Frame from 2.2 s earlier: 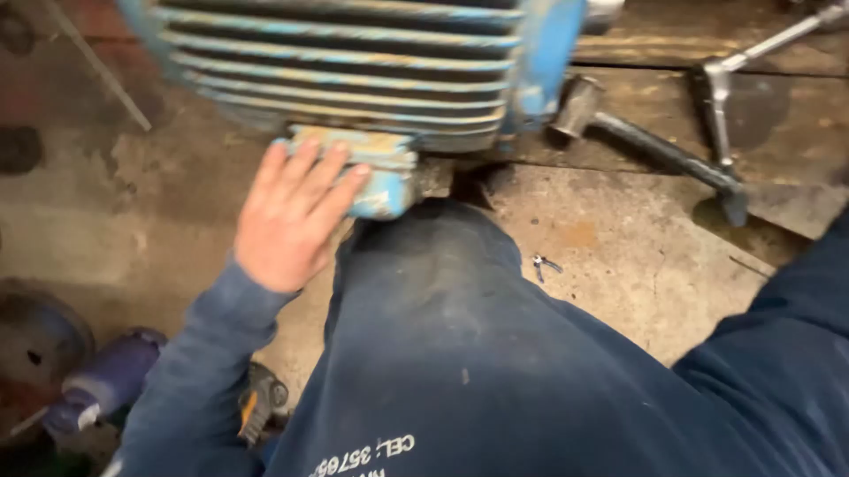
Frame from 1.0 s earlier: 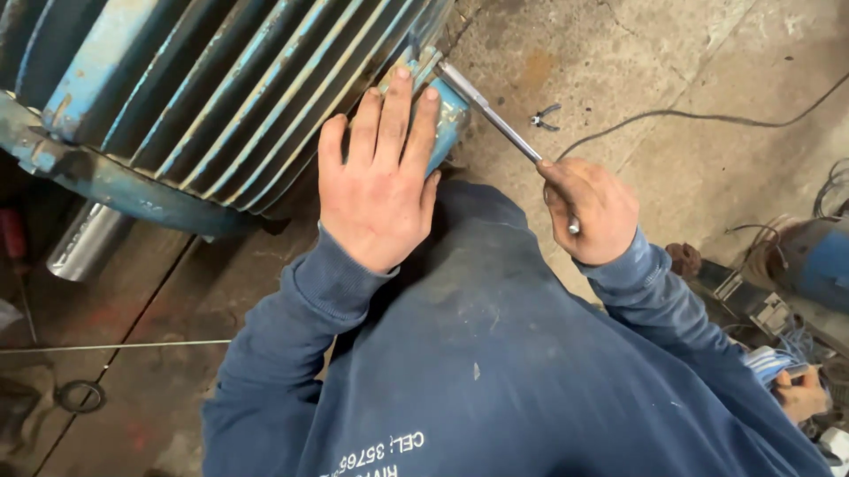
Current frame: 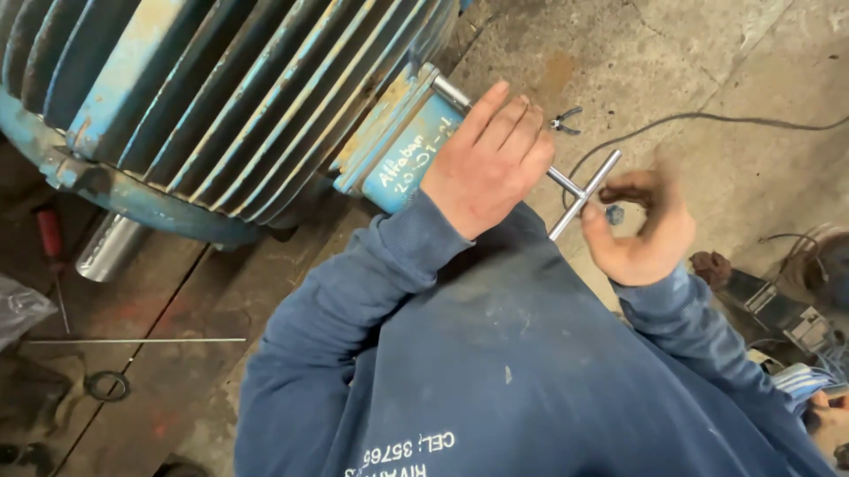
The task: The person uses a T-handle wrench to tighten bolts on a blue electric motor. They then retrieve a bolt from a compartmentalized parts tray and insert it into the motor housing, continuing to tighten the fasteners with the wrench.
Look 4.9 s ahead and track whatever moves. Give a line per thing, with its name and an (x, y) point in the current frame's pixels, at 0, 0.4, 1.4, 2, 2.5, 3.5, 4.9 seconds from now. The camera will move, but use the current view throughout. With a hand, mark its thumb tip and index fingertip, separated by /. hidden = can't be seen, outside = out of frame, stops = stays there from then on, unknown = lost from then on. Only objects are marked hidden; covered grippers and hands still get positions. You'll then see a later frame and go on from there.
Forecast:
left hand: (531, 153)/(540, 132) (530, 154)/(529, 137) (539, 156)/(542, 139) (536, 154)/(544, 131) (531, 154)/(538, 126) (527, 155)/(529, 134) (512, 145)/(521, 129)
right hand: (588, 203)/(617, 159) (599, 190)/(566, 217) (619, 201)/(581, 235) (607, 205)/(602, 197) (564, 215)/(602, 180) (597, 206)/(602, 189) (567, 226)/(599, 197)

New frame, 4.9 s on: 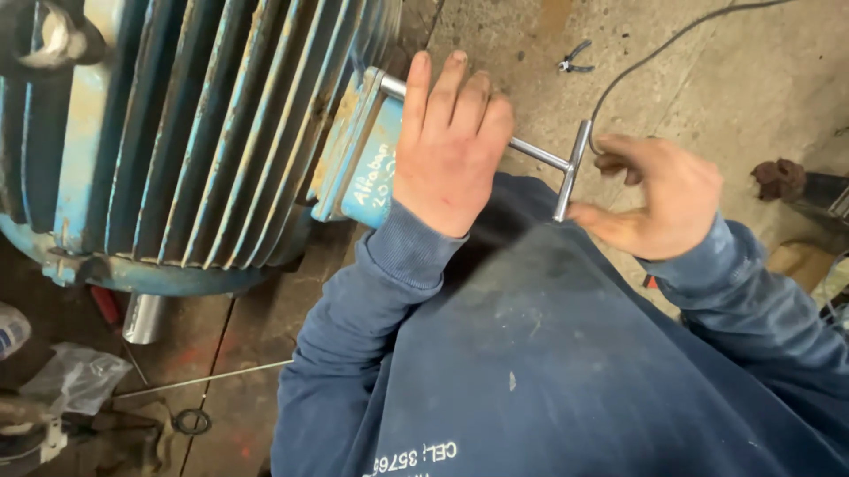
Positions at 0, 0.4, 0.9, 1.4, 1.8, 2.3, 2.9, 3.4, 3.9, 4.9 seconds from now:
chrome T-handle socket wrench: (504, 138) (500, 127) (494, 141) (499, 146) (503, 134) (488, 223) (472, 230) (471, 224) (472, 223) (477, 240)
left hand: (490, 122)/(494, 103) (487, 117)/(492, 96) (506, 135)/(515, 103) (497, 117)/(497, 85) (519, 159)/(537, 131) (442, 222)/(460, 214) (432, 223)/(443, 204) (462, 220)/(477, 202) (451, 208)/(459, 194) (453, 231)/(460, 221)
right hand: (563, 196)/(596, 155) (620, 143)/(596, 160) (596, 159)/(590, 172) (501, 207)/(526, 138) (549, 163)/(560, 150) (518, 242)/(509, 223) (498, 250)/(491, 238) (528, 256)/(524, 228) (523, 279)/(532, 227) (546, 286)/(543, 246)

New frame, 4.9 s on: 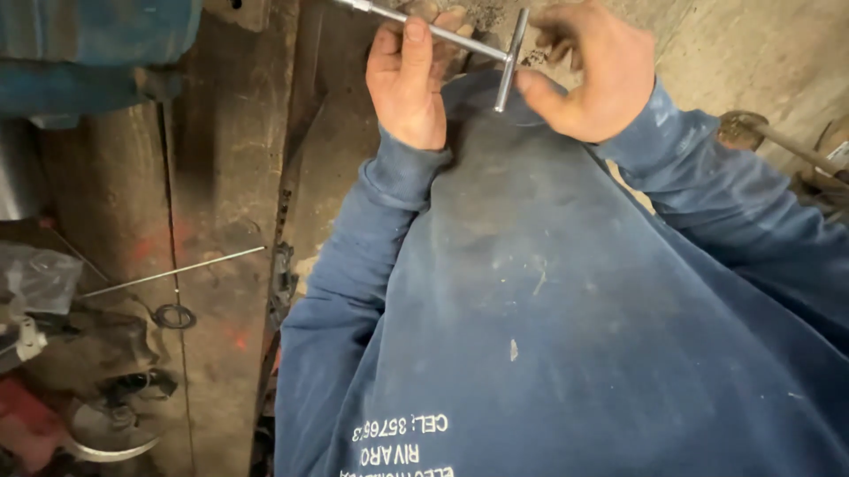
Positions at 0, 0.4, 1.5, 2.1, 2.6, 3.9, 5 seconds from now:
chrome T-handle socket wrench: (444, 34) (453, 33) (453, 31) (452, 34) (425, 27) (427, 49) outside
left hand: (412, 32)/(425, 21) (413, 20)/(431, 6) (412, 10)/outside (396, 22)/(417, 8) (385, 18)/(405, 21) (367, 10)/(376, 4) outside
right hand: (550, 82)/(550, 24) (550, 15)/(521, 63) (562, 0)/(519, 67) (531, 53)/(530, 57) (454, 83)/(457, 20) (539, 27)/(484, 89) outside

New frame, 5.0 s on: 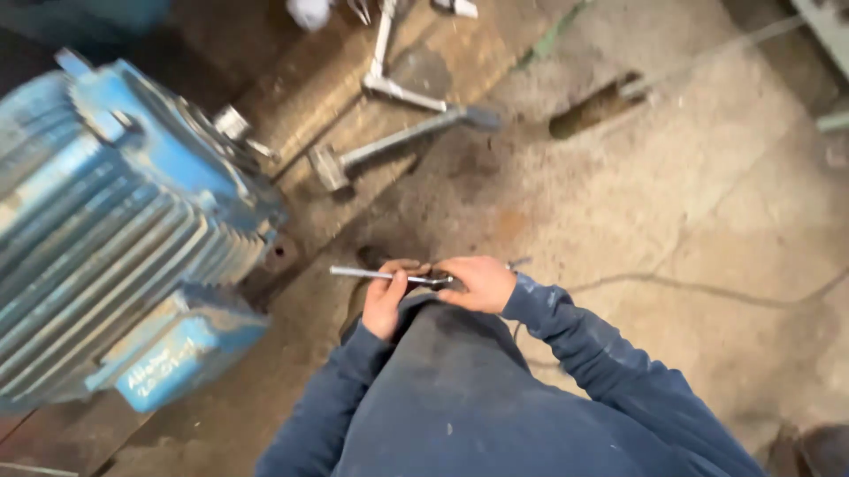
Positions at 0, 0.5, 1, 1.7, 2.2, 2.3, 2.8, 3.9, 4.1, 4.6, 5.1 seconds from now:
chrome T-handle socket wrench: (402, 278) (369, 207) (378, 143) (379, 104) (377, 107) (377, 107) (384, 103) (390, 94) stops
left hand: (402, 272)/(415, 265) (375, 200)/(384, 196) (386, 133)/(391, 135) (385, 91)/(387, 93) (385, 93)/(386, 96) (387, 94)/(387, 96) (393, 91)/(392, 94) (395, 85)/(397, 90) (396, 84)/(398, 89) (406, 82)/(399, 87) (408, 79)/(396, 87)
right hand: (443, 293)/(436, 271) (433, 36)/(429, 18) outside outside outside outside outside outside outside outside outside

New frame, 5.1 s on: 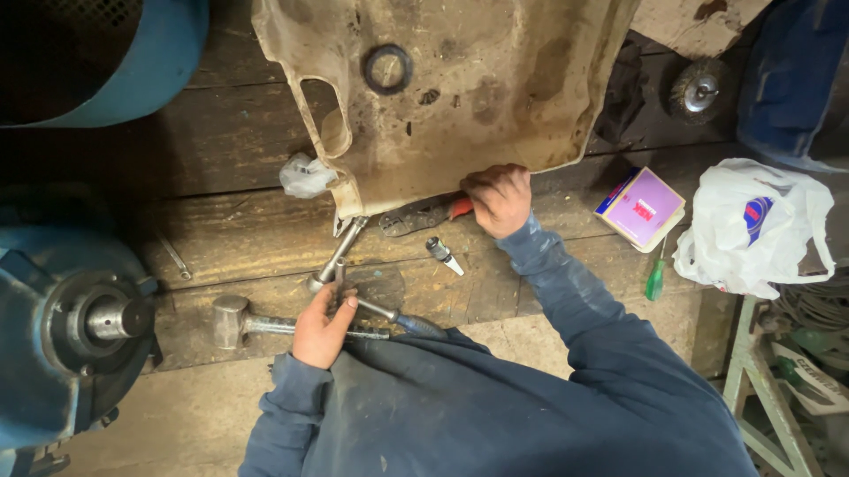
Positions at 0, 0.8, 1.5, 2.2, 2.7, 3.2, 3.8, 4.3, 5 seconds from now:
chrome T-handle socket wrench: (337, 291) (340, 281) (335, 283) (316, 306) (335, 337) (328, 336) (339, 315) (349, 315) (346, 305)
dirty beige plastic parts tray: (444, 72) (446, 78) (445, 77) (445, 77) (445, 77) (445, 77) (458, 102) (462, 116) (436, 100)
small steel bolt: hidden hidden hidden hidden (368, 294) (342, 307) (356, 296) (363, 303) hidden
left hand: (353, 301)/(345, 285) (353, 299)/(346, 280) (340, 295)/(340, 283) (323, 321)/(325, 310) (354, 328)/(352, 307) (346, 316)/(338, 300) (358, 309)/(350, 298) (364, 307)/(356, 299) (353, 311)/(350, 303)
right hand: (473, 197)/(467, 183) (485, 159)/(497, 143) (539, 93)/(553, 74) (492, 129)/(509, 102) (380, 294)/(359, 268) (357, 301)/(341, 282) (414, 202)/(408, 194) (423, 210)/(430, 205) (422, 177)/(424, 168)

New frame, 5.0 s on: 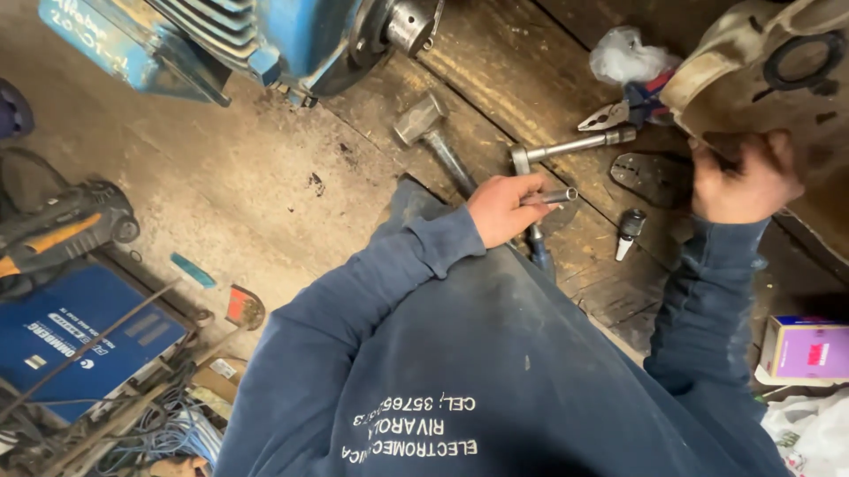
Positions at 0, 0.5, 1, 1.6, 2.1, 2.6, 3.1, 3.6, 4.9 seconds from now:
chrome T-handle socket wrench: (544, 199) (549, 193) (376, 165) (205, 164) (173, 168) (177, 182) (162, 180) (166, 173) (323, 140)
dirty beige plastic parts tray: (789, 99) (805, 75) (812, 37) hidden hidden hidden hidden hidden hidden
small steel bolt: hidden hidden hidden (229, 154) (170, 131) (154, 127) (139, 125) (128, 121) hidden
left hand: (549, 209)/(546, 200) (554, 206)/(551, 189) (396, 186)/(393, 163) (231, 168)/(244, 156) (158, 173)/(178, 129) (133, 143)/(163, 125) (116, 138)/(142, 114) (128, 130)/(123, 120) outside
right hand: (708, 156)/(721, 150) (748, 134)/(767, 112) (794, 99)/(801, 83) (262, 202)/(268, 175) (198, 203)/(216, 195) (189, 209)/(200, 200) (177, 209)/(183, 194) (185, 204)/(194, 197) (334, 164)/(347, 160)

